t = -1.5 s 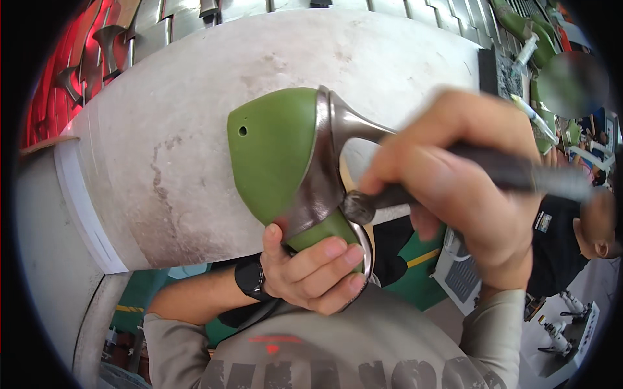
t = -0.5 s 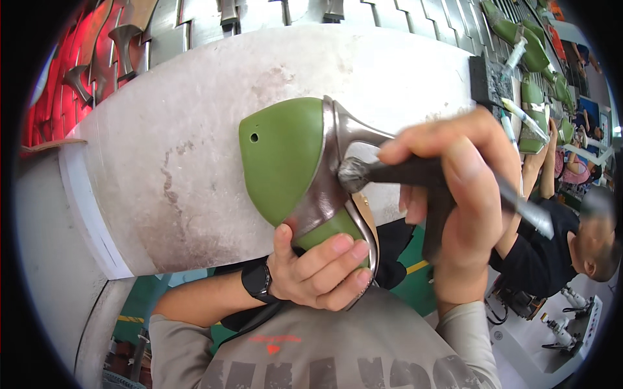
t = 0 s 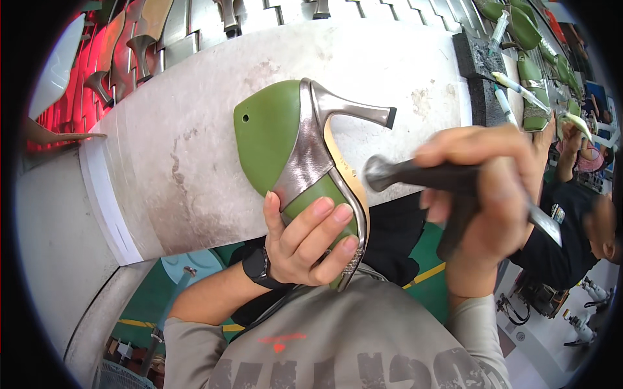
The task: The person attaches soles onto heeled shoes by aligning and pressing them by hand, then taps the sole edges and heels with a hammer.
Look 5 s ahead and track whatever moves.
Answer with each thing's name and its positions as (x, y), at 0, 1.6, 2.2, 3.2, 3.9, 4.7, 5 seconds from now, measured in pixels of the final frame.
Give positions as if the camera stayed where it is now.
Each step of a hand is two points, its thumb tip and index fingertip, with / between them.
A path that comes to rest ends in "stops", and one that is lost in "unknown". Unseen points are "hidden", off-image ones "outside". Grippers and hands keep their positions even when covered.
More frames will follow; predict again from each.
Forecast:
green-lasted metallic heeled shoe: (297, 160) outside stops
dark cobbler's hammer: (456, 183) (426, 111) stops
tan sole with metallic heel: hidden outside (368, 2) (336, 53) (331, 57) (414, 259) (384, 334)
green-lasted shoe with rhinestone strap: hidden hidden outside (226, 152) (165, 319) hidden hidden
left hand: (346, 232)/(350, 236) outside outside (216, 197)/(170, 174) (146, 247)/(109, 215) (191, 316)/outside outside/(507, 235)
right hand: (494, 152)/(452, 153) (392, 17)/outside (368, 51)/(380, 27) (315, 100)/(324, 117) (320, 97)/(334, 111) (391, 283)/(376, 267) (370, 360)/(328, 325)

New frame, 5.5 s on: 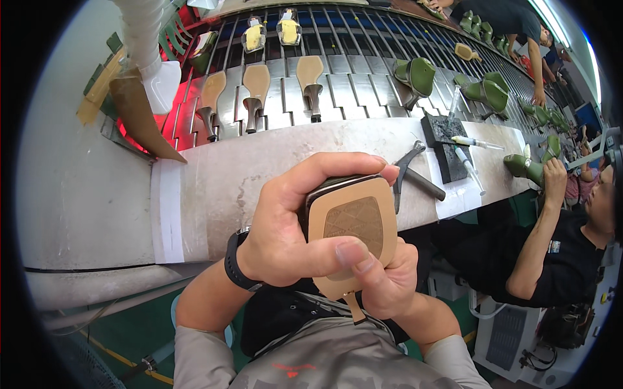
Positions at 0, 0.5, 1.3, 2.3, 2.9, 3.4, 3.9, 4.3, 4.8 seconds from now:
tan sole with metallic heel: (352, 233) (352, 234) (343, 234) (375, 212) (377, 206) (379, 176) (383, 169) (343, 224) (308, 260)
green-lasted shoe with rhinestone strap: (331, 194) (328, 188) (309, 181) (226, 163) (242, 148) (299, 152) (289, 149) (246, 143) (229, 199)
left hand: (362, 251)/(371, 152) (365, 254)/(370, 152) (353, 249)/(364, 154) (311, 144)/(378, 132) (323, 120)/(380, 124) (330, 78)/(379, 85) (353, 101)/(378, 81) (300, 211)/(339, 140) (253, 221)/(291, 193)
right hand: (355, 251)/(331, 247) (356, 257)/(333, 254) (347, 259)/(327, 260) (388, 222)/(357, 206) (388, 211)/(357, 193) (391, 155)/(354, 168) (392, 137)/(359, 152) (363, 240)/(349, 233) (322, 279)/(332, 279)

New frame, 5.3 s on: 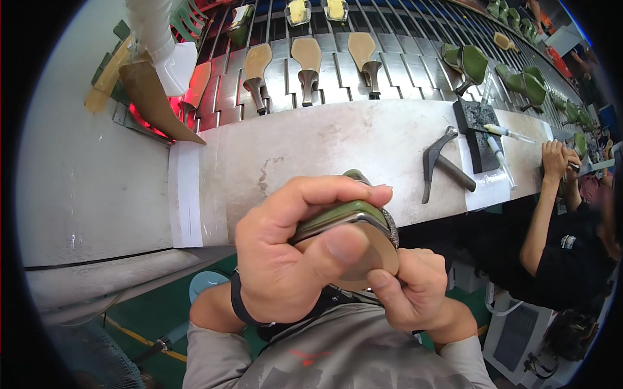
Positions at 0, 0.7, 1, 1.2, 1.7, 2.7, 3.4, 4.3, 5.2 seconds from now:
tan sole with metallic heel: (365, 255) (313, 236) (365, 164) (395, 154) (397, 145) (424, 141) (408, 204) (397, 190) (402, 187)
green-lasted shoe with rhinestone strap: (355, 212) (343, 197) (351, 185) (356, 178) (362, 163) (406, 170) (387, 188) (382, 187) (376, 194)
left hand: (344, 219)/(354, 182) (310, 180)/(296, 155) (361, 33)/(380, 44) (394, 49)/(408, 46) (393, 48)/(409, 51) (321, 114)/(357, 122) (388, 113)/(407, 144) (387, 118)/(405, 149) (406, 106)/(408, 129)
right hand: (363, 271)/(378, 274) (338, 250)/(351, 249) (388, 171)/(385, 186) (406, 180)/(390, 193) (411, 150)/(387, 167) (472, 185)/(456, 174) (430, 239)/(429, 206) (410, 192)/(376, 190) (410, 147)/(426, 172)

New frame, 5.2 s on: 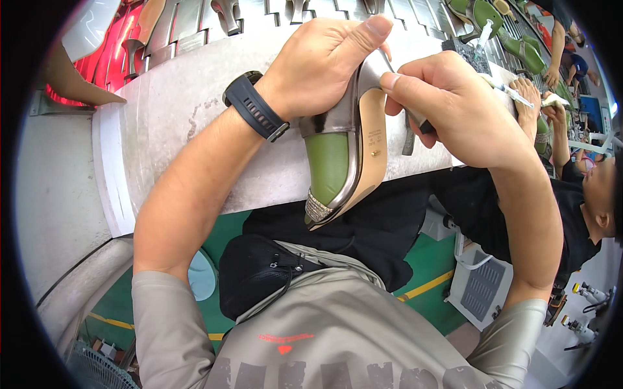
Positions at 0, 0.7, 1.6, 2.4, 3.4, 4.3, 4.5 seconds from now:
tan sole with metallic heel: (372, 136) (370, 133) (386, 136) (385, 134) (311, 87) (325, 119) (330, 102)
green-lasted shoe with rhinestone strap: (333, 146) (332, 143) (346, 143) (346, 140) (295, 76) (298, 90) (309, 82)
left hand: (383, 21)/(380, 59) (396, 22)/(378, 57) (406, 33)/(390, 61) (407, 38)/(388, 54) (289, 127)/(242, 74) (321, 155)/(299, 90) (308, 143)/(297, 75)
right hand: (387, 78)/(407, 117) (385, 72)/(392, 105) (368, 96)/(384, 97) (371, 114)/(374, 89) (322, 98)/(332, 48) (309, 121)/(319, 80) (327, 109)/(331, 72)

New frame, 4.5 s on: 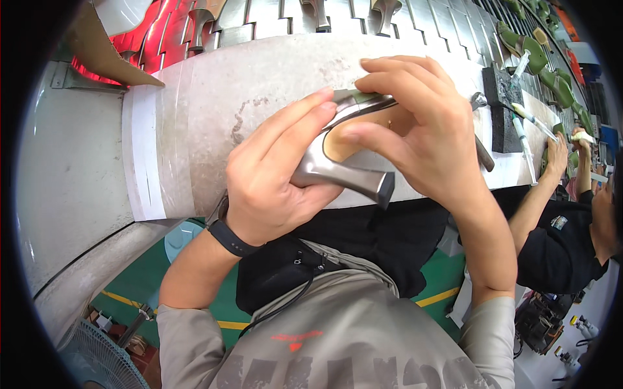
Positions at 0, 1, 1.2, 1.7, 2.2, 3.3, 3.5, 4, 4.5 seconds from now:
dark cobbler's hammer: (477, 126) (477, 126) (477, 126) (477, 126) (477, 126) (461, 156) (500, 165) (504, 113) (488, 179)
tan sole with metallic heel: (365, 126) (379, 149) (380, 147) (383, 145) (397, 139) (420, 131) (421, 129) (420, 133) (416, 138)
green-lasted shoe with rhinestone strap: (346, 102) (364, 119) (363, 118) (369, 119) (378, 110) (398, 120) (401, 122) (408, 128) (404, 130)
left hand: (337, 164)/(335, 97) (353, 175)/(361, 111) (348, 173)/(361, 111) (346, 177)/(366, 111) (365, 194)/(376, 121) (397, 143)/(428, 70) (393, 145)/(429, 67) (389, 153)/(432, 71) (388, 146)/(434, 70)
right hand: (360, 133)/(370, 95) (373, 155)/(374, 108) (370, 153)/(373, 107) (368, 155)/(378, 105) (397, 145)/(397, 98) (466, 134)/(467, 108) (469, 163)/(474, 134) (484, 102)/(468, 90) (451, 169)/(461, 139)

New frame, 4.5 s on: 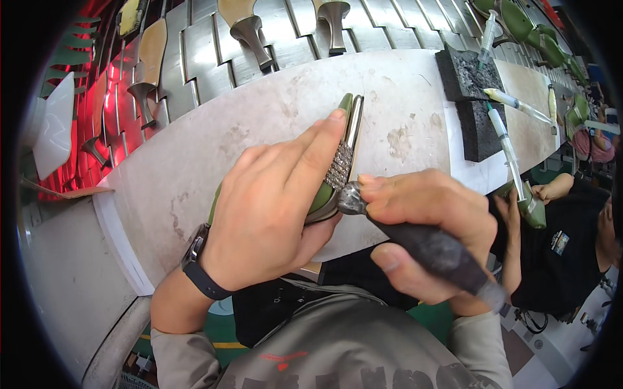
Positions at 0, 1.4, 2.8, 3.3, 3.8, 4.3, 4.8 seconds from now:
dark cobbler's hammer: (428, 248) (318, 299) (452, 176) outside outside (353, 380) (365, 324)
tan sole with metallic heel: (339, 199) (317, 216) (273, 262) (381, 342) (282, 345) (293, 275) (290, 267)
green-lasted shoe with rhinestone strap: (321, 194) (298, 189) (201, 269) (229, 327) (234, 351) (249, 276) (250, 268)
left hand: (318, 205)/(340, 106) (282, 189)/(288, 147) (336, 271)/(137, 25) (390, 314)/(450, 351) (343, 362)/outside (321, 289)/(277, 316) (299, 295)/(289, 307)
right hand: (373, 245)/(381, 206) (299, 280)/(303, 271) (422, 141)/(408, 129) unknown

